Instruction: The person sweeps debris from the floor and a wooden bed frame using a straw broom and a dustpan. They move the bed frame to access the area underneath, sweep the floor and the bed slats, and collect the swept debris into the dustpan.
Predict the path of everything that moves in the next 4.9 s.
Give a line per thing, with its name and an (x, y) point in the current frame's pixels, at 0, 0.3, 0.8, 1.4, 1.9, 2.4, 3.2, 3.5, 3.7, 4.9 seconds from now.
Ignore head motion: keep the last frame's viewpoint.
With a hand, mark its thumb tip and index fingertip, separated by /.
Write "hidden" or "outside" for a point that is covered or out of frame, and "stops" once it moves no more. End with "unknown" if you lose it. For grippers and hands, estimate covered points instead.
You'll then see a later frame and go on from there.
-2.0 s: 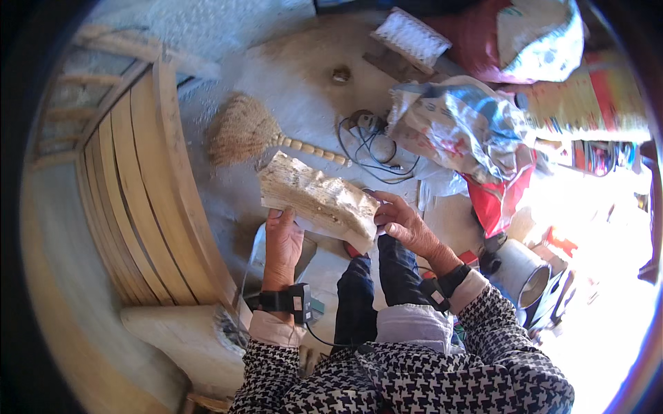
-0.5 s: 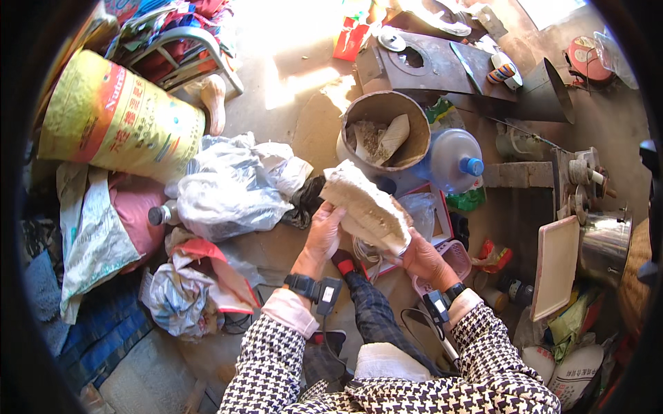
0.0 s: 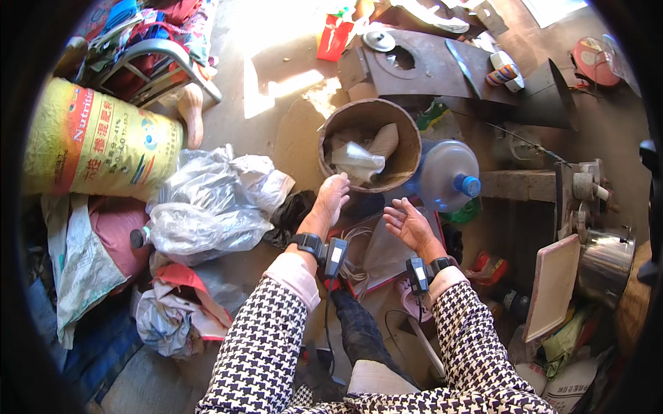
straw broom: (226, 366) (226, 366) (226, 366) (226, 366) (226, 366) (220, 369) (205, 371) (212, 372) (213, 370) (198, 361)
left hand: (343, 176)/(347, 178) (299, 285)/(307, 283) (262, 384)/(266, 378) outside outside outside outside stops
right hand: (405, 202)/(392, 203) (371, 276)/(370, 275) (298, 318)/(301, 315) (238, 365)/(234, 359) (237, 343)/(227, 342) (225, 353)/(219, 352) (200, 355)/(197, 359) (204, 357)/(202, 361) (204, 353)/(202, 358) (187, 343)/(186, 349)

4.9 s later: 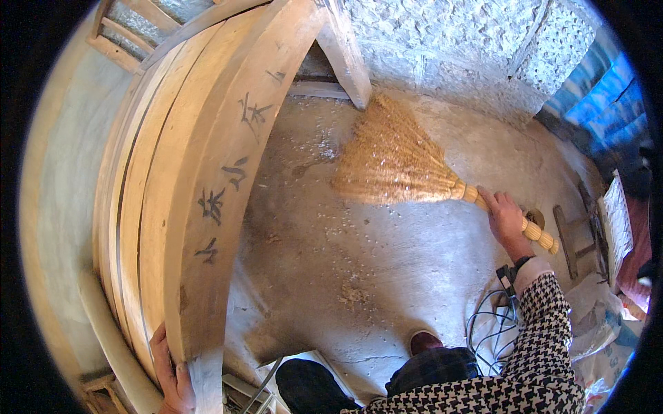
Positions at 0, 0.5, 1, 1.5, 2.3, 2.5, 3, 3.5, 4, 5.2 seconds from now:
straw broom: (425, 176) (426, 161) (403, 189) (357, 170) (337, 158) (341, 162) (337, 114) (333, 101) (334, 72) (324, 152)
right hand: (493, 207)/(481, 188) (493, 195)/(483, 176) (473, 215)/(462, 198) (421, 203)/(411, 187) (399, 186)/(387, 169) (404, 190)/(391, 172) (379, 152)/(374, 130) (381, 140)/(376, 117) (379, 118)/(374, 99) (386, 184)/(372, 162)

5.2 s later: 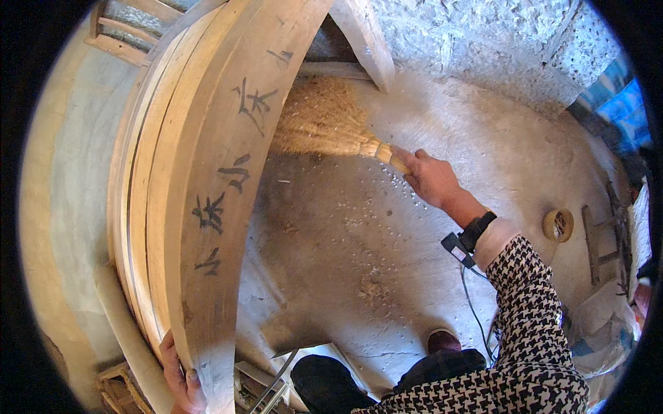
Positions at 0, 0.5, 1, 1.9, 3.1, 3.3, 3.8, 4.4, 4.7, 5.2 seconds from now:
straw broom: (344, 138) (361, 140) (349, 161) (326, 143) (340, 134) (324, 120) (352, 159) (320, 153) (328, 148) (385, 214)
left hand: (190, 373)/(178, 334) (191, 375)/(183, 336) (189, 375)/(173, 336) (191, 377)/(174, 337) (192, 395)/(167, 343) (193, 397)/(174, 339) (192, 376)/(184, 336) (190, 369)/(181, 335) (189, 371)/(181, 337) (189, 366)/(180, 334)
right hand: (411, 174)/(396, 149) (424, 177)/(408, 155) (420, 193)/(399, 173) (391, 167)/(368, 149) (406, 156)/(382, 137) (368, 138)/(349, 123) (401, 197)/(391, 173) (366, 190)/(354, 166) (362, 186)/(355, 162) (435, 276)/(430, 243)

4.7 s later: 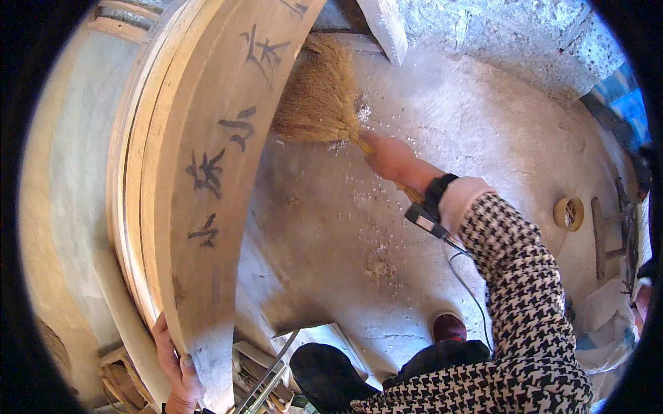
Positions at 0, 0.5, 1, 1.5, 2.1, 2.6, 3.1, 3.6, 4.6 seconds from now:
straw broom: (337, 118) (396, 188) (335, 123) (360, 149) (401, 250) (325, 233) (257, 252) (264, 221) (383, 279)
left hand: (185, 356)/(178, 319) (185, 350)/(176, 315) (182, 352)/(172, 314) (189, 358)/(179, 319) (205, 351)/(188, 312) (191, 355)/(175, 310) (184, 367)/(170, 323) (183, 372)/(164, 326) (214, 344)/(191, 305)
right hand: (371, 158)/(364, 134) (446, 255)/(441, 221) (375, 178)/(370, 147) (374, 209)/(381, 182) (408, 327)/(423, 294) (360, 334)/(357, 303) (285, 303)/(274, 283) (289, 257)/(283, 248) (414, 357)/(415, 331)

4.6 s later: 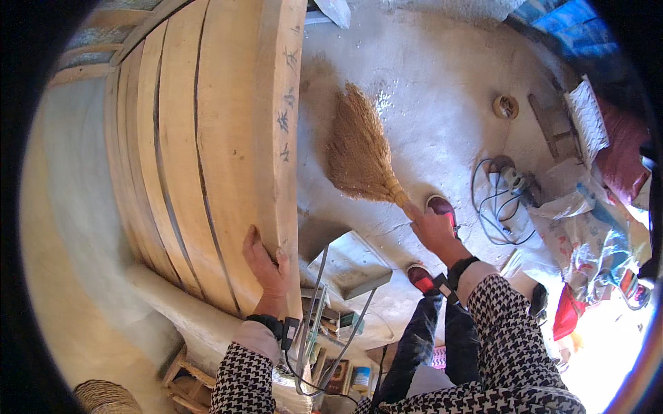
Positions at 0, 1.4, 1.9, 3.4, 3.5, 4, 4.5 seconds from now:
straw broom: (377, 174) (391, 137) (429, 115) (410, 64) (406, 69) (381, 120) (385, 139)
long-handled gray metal dustpan: (349, 266) (349, 266) (349, 266) (349, 266) (349, 266) (336, 277) (342, 274)
left hand: (283, 248)/(256, 230) (286, 239)/(265, 228) (301, 327)/(287, 315) (312, 388)/(306, 385) (310, 387)/(302, 384) (313, 385)/(297, 381) (327, 378)/(323, 373)
right hand: (416, 224)/(410, 205) (402, 185)/(410, 164) (468, 204)/(479, 171) (462, 127)/(458, 102) (451, 120)/(445, 93) (452, 158)/(438, 143) (477, 179)/(451, 159)

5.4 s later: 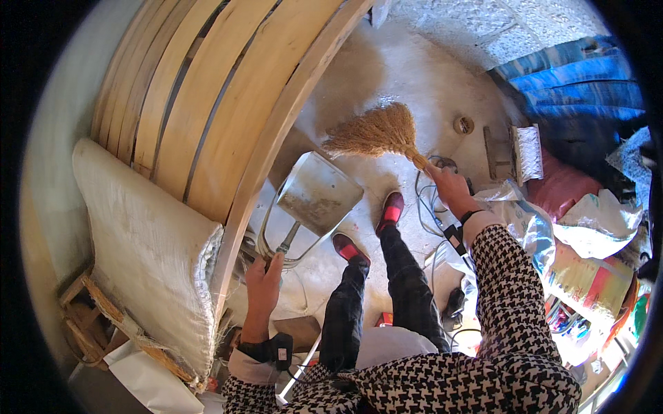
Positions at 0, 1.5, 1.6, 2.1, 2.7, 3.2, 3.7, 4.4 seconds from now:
straw broom: (396, 140) (371, 155) (364, 164) (346, 183) (402, 139) (364, 176) (422, 144) (369, 180)
long-handled gray metal dustpan: (318, 194) (318, 180) (317, 181) (309, 187) (315, 181) (315, 184) (319, 178) (319, 179)
left hand: (279, 256)/(278, 268) (313, 198)/(305, 210) (313, 197)/(305, 208) (309, 203)/(304, 209) (307, 203)/(302, 217) (307, 204)/(303, 215) (307, 205)/(303, 214) (305, 203)/(296, 222)
right hand: (438, 178)/(431, 167) (394, 209)/(390, 194) (390, 219)/(387, 203) (387, 249)/(385, 221) (409, 201)/(417, 181) (384, 238)/(385, 214) (416, 211)/(429, 191) (370, 239)/(377, 217)

